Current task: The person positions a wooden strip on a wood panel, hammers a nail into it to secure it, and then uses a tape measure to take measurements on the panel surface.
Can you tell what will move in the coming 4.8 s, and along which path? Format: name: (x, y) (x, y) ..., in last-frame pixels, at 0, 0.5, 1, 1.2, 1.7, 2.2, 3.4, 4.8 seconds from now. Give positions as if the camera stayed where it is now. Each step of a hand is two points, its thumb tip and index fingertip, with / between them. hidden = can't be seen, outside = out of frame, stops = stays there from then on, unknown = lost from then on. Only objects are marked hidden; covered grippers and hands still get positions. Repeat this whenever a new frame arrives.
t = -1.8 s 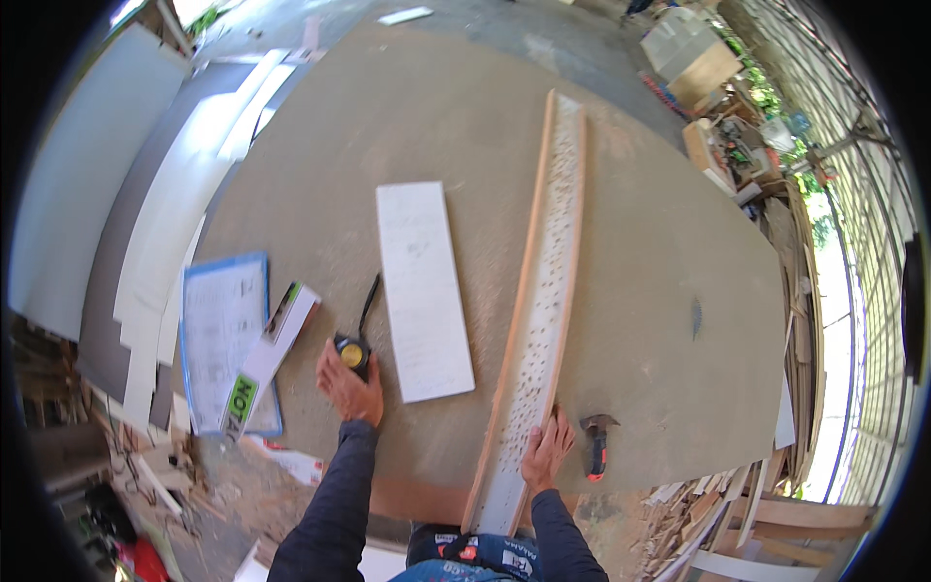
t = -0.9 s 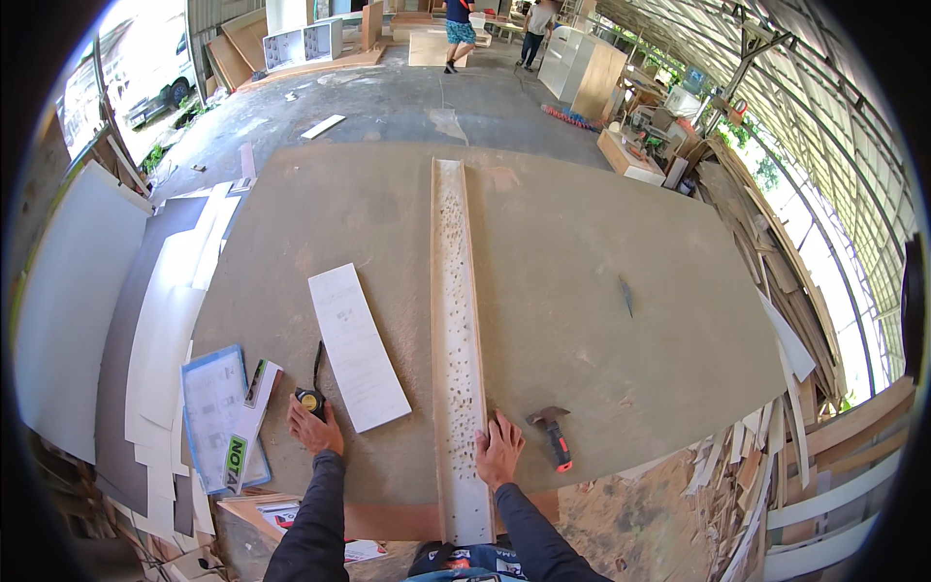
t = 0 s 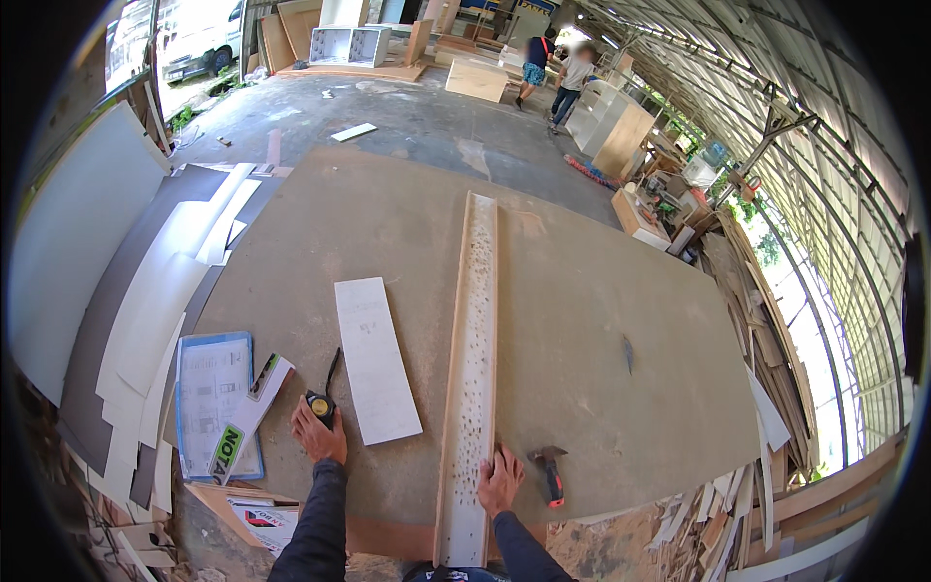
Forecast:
black and yellow tape measure: (320, 407) (295, 401) (324, 466) (383, 494) (529, 516) (545, 460) (552, 465) (548, 455)
claw hammer with red and black handle: (551, 473) (547, 465) (571, 470) (596, 468) (604, 471) stops
left hand: (335, 412)/(299, 397) (312, 401)/(280, 391) (337, 460)/(323, 456) (395, 496)/(383, 489) (544, 528)/(531, 497) (392, 446)/(347, 426) (396, 447)/(345, 418) (398, 445)/(346, 416)
right hand: (482, 464)/(493, 454) (530, 480)/(546, 470) (558, 485)/(571, 479) (587, 478)/(600, 475) (540, 494)/(516, 491) (533, 458)/(553, 443) (541, 465)/(559, 454) (538, 451)/(556, 445)

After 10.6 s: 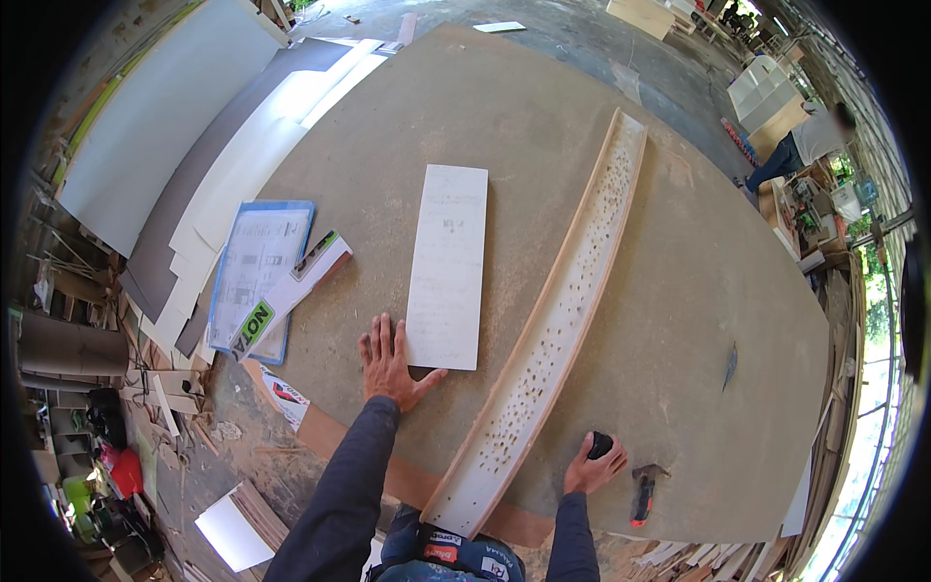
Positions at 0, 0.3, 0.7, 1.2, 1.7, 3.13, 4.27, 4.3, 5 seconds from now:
black and yellow tape measure: (599, 444) (600, 444) (598, 442) (596, 437) (572, 469) (374, 484) (540, 498) (550, 497) (614, 519)
long wooden strip with nail holes: (569, 304) (569, 304) (569, 304) (569, 304) (569, 304) (569, 304) (561, 311) (561, 312) (548, 315)
left hand: (445, 372)/(398, 321) (445, 371)/(398, 319) (442, 368)/(397, 318) (436, 360)/(394, 318) (407, 379)/(391, 357) (355, 465)/(404, 455) (480, 464)/(469, 448) (481, 462)/(470, 446) (444, 406)/(424, 399)
right hand: (592, 435)/(614, 437) (593, 435)/(614, 437) (591, 432)/(612, 434) (583, 435)/(612, 429) (565, 468)/(575, 465) (361, 490)/(387, 457) (513, 495)/(550, 488) (524, 494)/(561, 488) (604, 519)/(620, 508)

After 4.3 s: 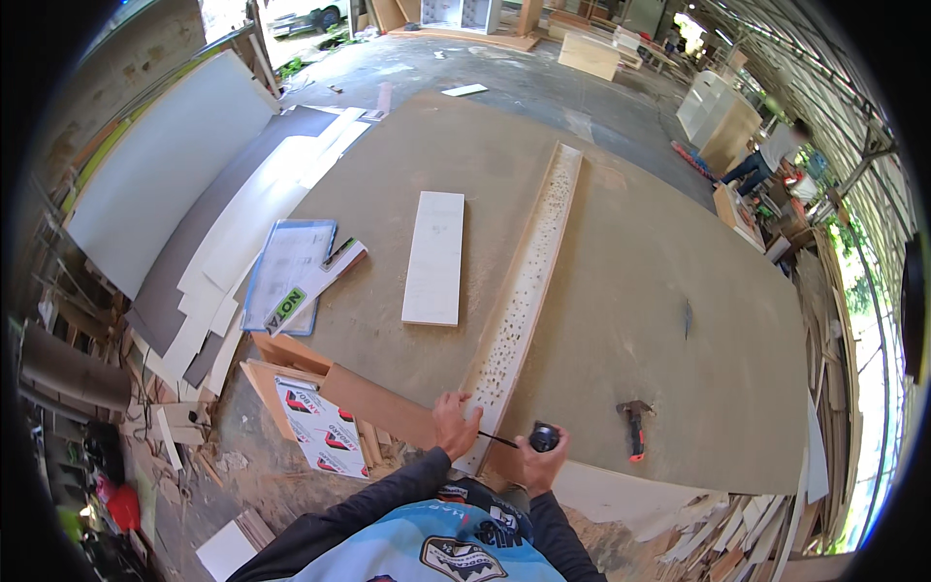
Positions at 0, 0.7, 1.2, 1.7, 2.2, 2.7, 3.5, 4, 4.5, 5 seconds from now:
black and yellow tape measure: (544, 436) (612, 462) (556, 471) (547, 478) (528, 470) (525, 467) (538, 481) (544, 472) (605, 455) (653, 440)
long wooden strip with nail holes: (527, 288) (516, 289) (516, 289) (516, 289) (494, 282) (491, 277) (492, 286) (486, 281) (459, 275) (433, 273)
left hand: (477, 410)/(467, 398) (442, 367)/(425, 365) (439, 326)/(383, 307) (444, 327)/(386, 302) (435, 323)/(377, 295) (473, 402)/(436, 364) (474, 398)/(444, 365) (471, 393)/(448, 367) (475, 377)/(446, 355) (649, 440)/(642, 425)
right hand: (521, 437)/(552, 427) (602, 462)/(616, 451) (549, 475)/(553, 464) (532, 479)/(541, 482) (509, 472)/(517, 477) (505, 470)/(513, 476) (540, 469)/(535, 478) (547, 459)/(531, 462) (624, 438)/(599, 443) (645, 444)/(649, 430)

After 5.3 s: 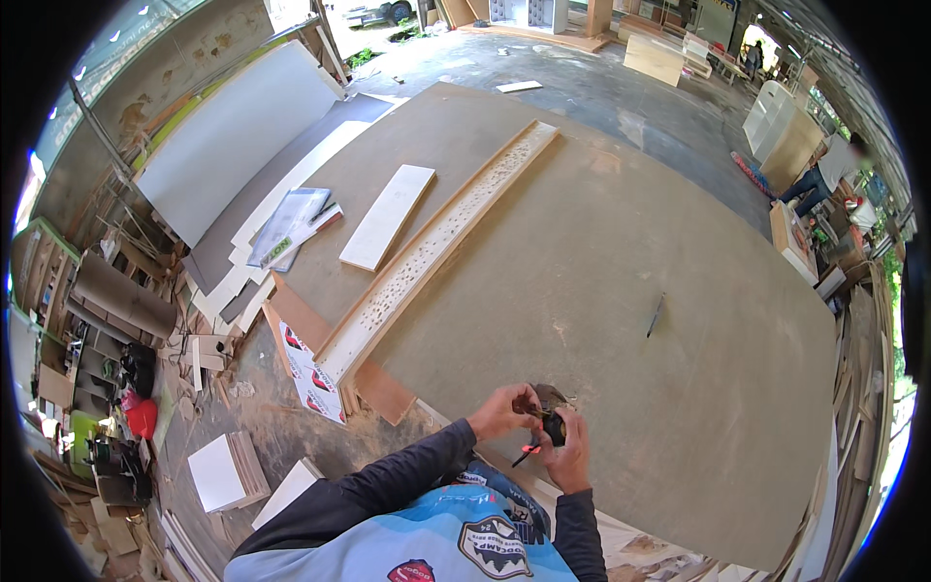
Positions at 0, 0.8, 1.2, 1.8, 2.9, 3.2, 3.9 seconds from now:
black and yellow tape measure: (553, 426) (678, 422) (680, 391) (691, 355) stops
left hand: (536, 418)/(536, 406) (448, 270)/(445, 270) (499, 281)/(500, 283) (512, 265)/(516, 267) stops
right hand: (541, 433)/(560, 412) (672, 434)/(677, 420) (677, 402)/(679, 390) (684, 367)/(689, 357) (684, 359)/(689, 352) stops

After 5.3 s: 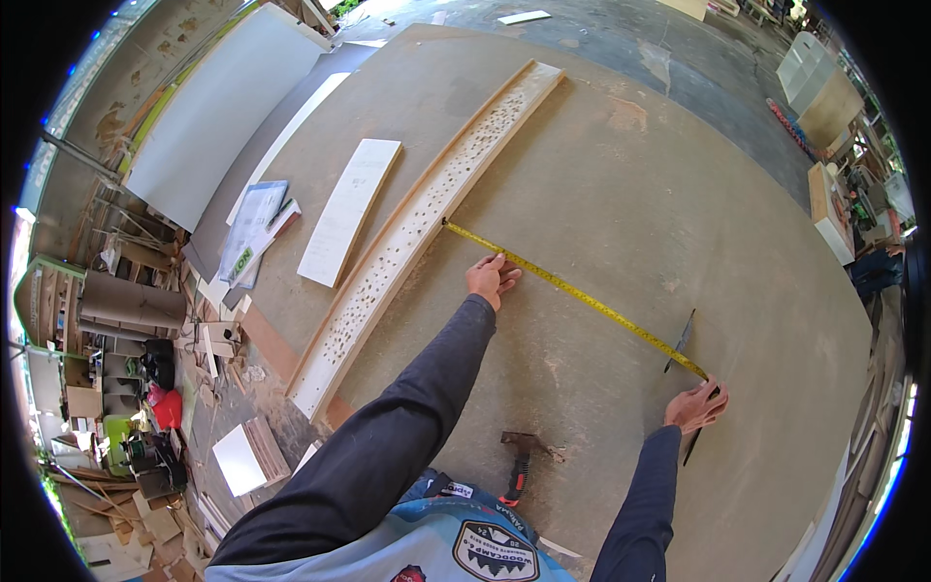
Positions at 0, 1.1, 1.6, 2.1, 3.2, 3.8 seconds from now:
long wooden strip with nail holes: (422, 218) (422, 218) (422, 218) (422, 218) (422, 218) (442, 200)
left hand: (499, 253)/(504, 255) (499, 253)/(503, 253) (501, 252)/(506, 254) (487, 250)/(491, 250) (371, 309)/(330, 276) (359, 339)/(323, 303)

